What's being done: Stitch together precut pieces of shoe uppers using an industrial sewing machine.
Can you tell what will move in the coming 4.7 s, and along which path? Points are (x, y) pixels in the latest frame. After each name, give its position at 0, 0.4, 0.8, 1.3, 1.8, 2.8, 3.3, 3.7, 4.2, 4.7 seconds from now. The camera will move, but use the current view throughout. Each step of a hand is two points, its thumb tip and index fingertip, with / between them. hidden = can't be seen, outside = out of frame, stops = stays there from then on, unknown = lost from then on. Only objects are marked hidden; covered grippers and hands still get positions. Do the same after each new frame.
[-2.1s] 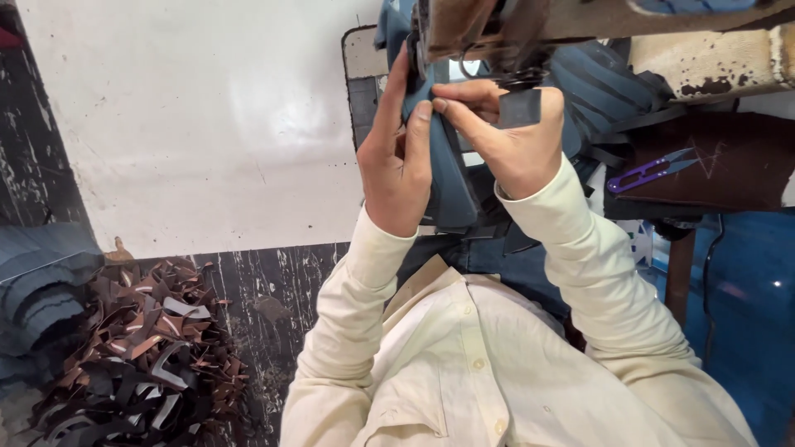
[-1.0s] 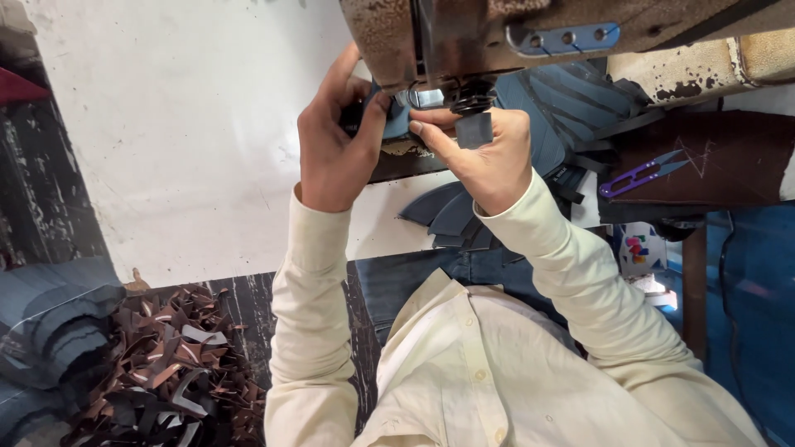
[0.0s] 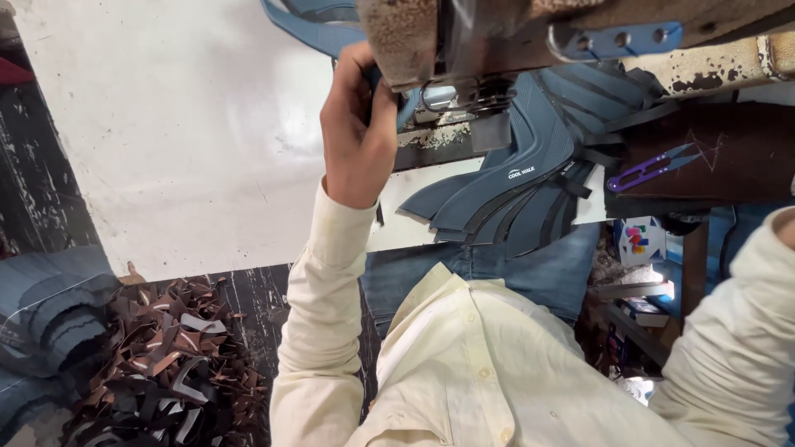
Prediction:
blue shoe upper piece: (348, 43) (350, 46) (378, 74) (361, 83) (395, 108) (384, 83) (329, 56) stops
blue shoe upper piece: (532, 143) (532, 143) (532, 143) (532, 143) (537, 136) (544, 126) (428, 170) (429, 180) (410, 155) (399, 122)
left hand: (390, 78)/(396, 56) (398, 95)/(397, 64) (397, 79)/(411, 33) (404, 109)/(394, 85) (408, 130)/(385, 91) (388, 106)/(376, 50) (427, 179)/(381, 133) (419, 147)/(390, 94) (415, 187)/(377, 126) (391, 122)/(372, 58)

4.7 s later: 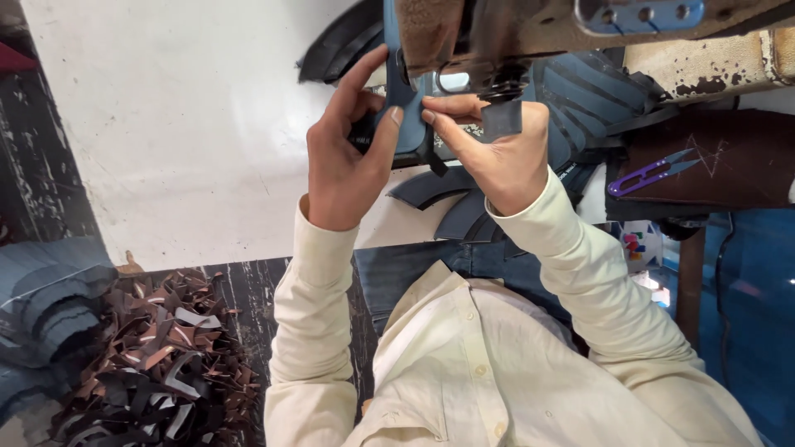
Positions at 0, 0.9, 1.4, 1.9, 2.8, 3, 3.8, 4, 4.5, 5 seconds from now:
blue shoe upper piece: (405, 112) (362, 35) (364, 33) (389, 50) (388, 75) (402, 93) (396, 99) (385, 88) (339, 106) (339, 106)
blue shoe upper piece: hidden (533, 152) (533, 152) (533, 152) hidden hidden (539, 121) (548, 125) (427, 166) (432, 157)
left hand: (396, 114)/(379, 48) (406, 90)/(405, 53) (405, 92)/(403, 51) (411, 80)/(416, 44) (411, 119)/(397, 81) (430, 162)/(385, 115) (397, 129)/(376, 67) (388, 101)/(379, 40) (410, 160)/(393, 110) (409, 123)/(387, 76)
right hand: (432, 117)/(429, 98) (722, 110)/(732, 86) unknown

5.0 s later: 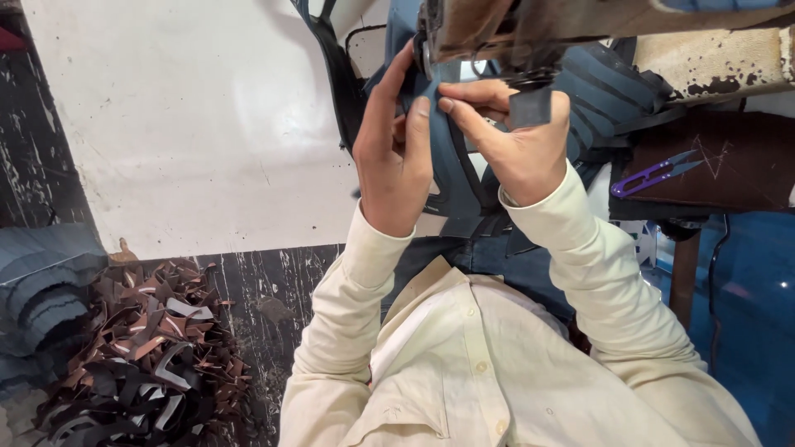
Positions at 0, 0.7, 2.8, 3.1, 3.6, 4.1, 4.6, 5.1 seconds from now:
blue shoe upper piece: (445, 143) (420, 111) (394, 53) (391, 27) (425, 102) (428, 109) (420, 95) (413, 58)
blue shoe upper piece: hidden hidden (554, 128) (554, 128) (553, 121) (551, 116) (550, 111) (505, 146)
left hand: (422, 108)/(403, 57) (410, 122)/(390, 55) (403, 70)/(428, 22) (413, 66)/(407, 53) (427, 105)/(416, 60) (444, 179)/(397, 121) (417, 126)/(387, 59) (416, 110)/(399, 58)
right hand: (452, 106)/(449, 85) (448, 106)/(444, 87) (792, 153)/outside (624, 172)/(627, 131) (455, 104)/(452, 83) (455, 107)/(449, 88) (530, 121)/(560, 71) (488, 192)/(528, 133)

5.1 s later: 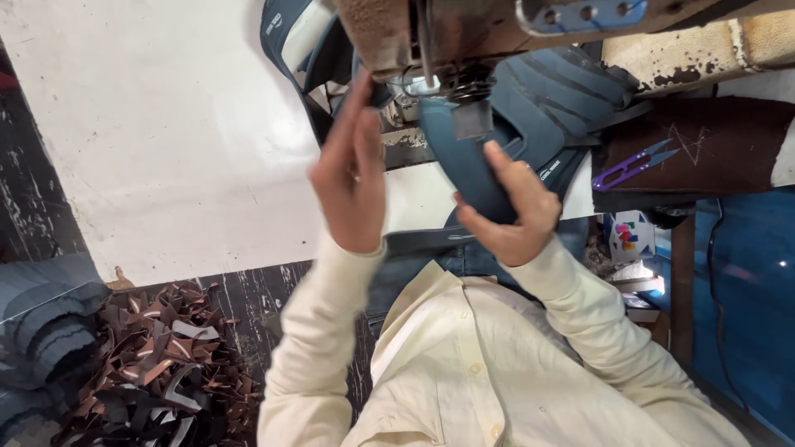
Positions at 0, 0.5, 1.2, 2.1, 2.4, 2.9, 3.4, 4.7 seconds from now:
blue shoe upper piece: (370, 81) (325, 112) (325, 112) hidden hidden hidden hidden hidden
blue shoe upper piece: (470, 155) (413, 181) (388, 168) (376, 95) (360, 79) (339, 68) (362, 85) (388, 134)
left hand: (383, 128)/(359, 81) (409, 158)/(379, 106) (396, 184)/(360, 130) (369, 70)/(334, 21) (386, 98)/(380, 62) (369, 75)/(367, 44) (376, 94)/(391, 55) (419, 200)/(370, 150)
right hand: (465, 199)/(494, 140) (433, 142)/(430, 105) (416, 129)/(410, 111) (426, 118)/(433, 107) (497, 98)/(503, 82) unknown

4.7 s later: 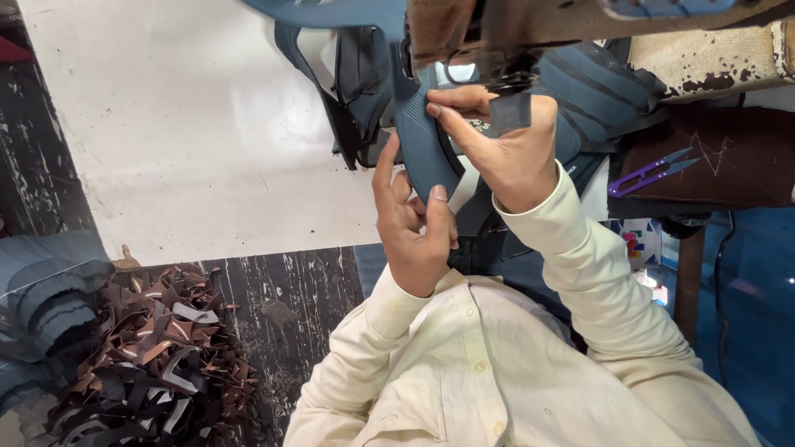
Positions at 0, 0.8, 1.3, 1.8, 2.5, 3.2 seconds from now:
blue shoe upper piece: (420, 118) (405, 74) (348, 79) (348, 79) (348, 79) hidden
blue shoe upper piece: hidden (548, 112) (432, 166) (427, 163) (412, 116) (407, 65)
left hand: (436, 191)/(389, 137) (394, 101)/(374, 32) (421, 166)/(388, 118) (412, 130)/(391, 87) (403, 134)/(380, 74) (411, 62)/(402, 2)
right hand: (441, 109)/(435, 90) (535, 129)/(563, 78) (464, 187)/(466, 140) (437, 120)/(432, 100) (441, 112)/(437, 93) (472, 105)/(477, 101)

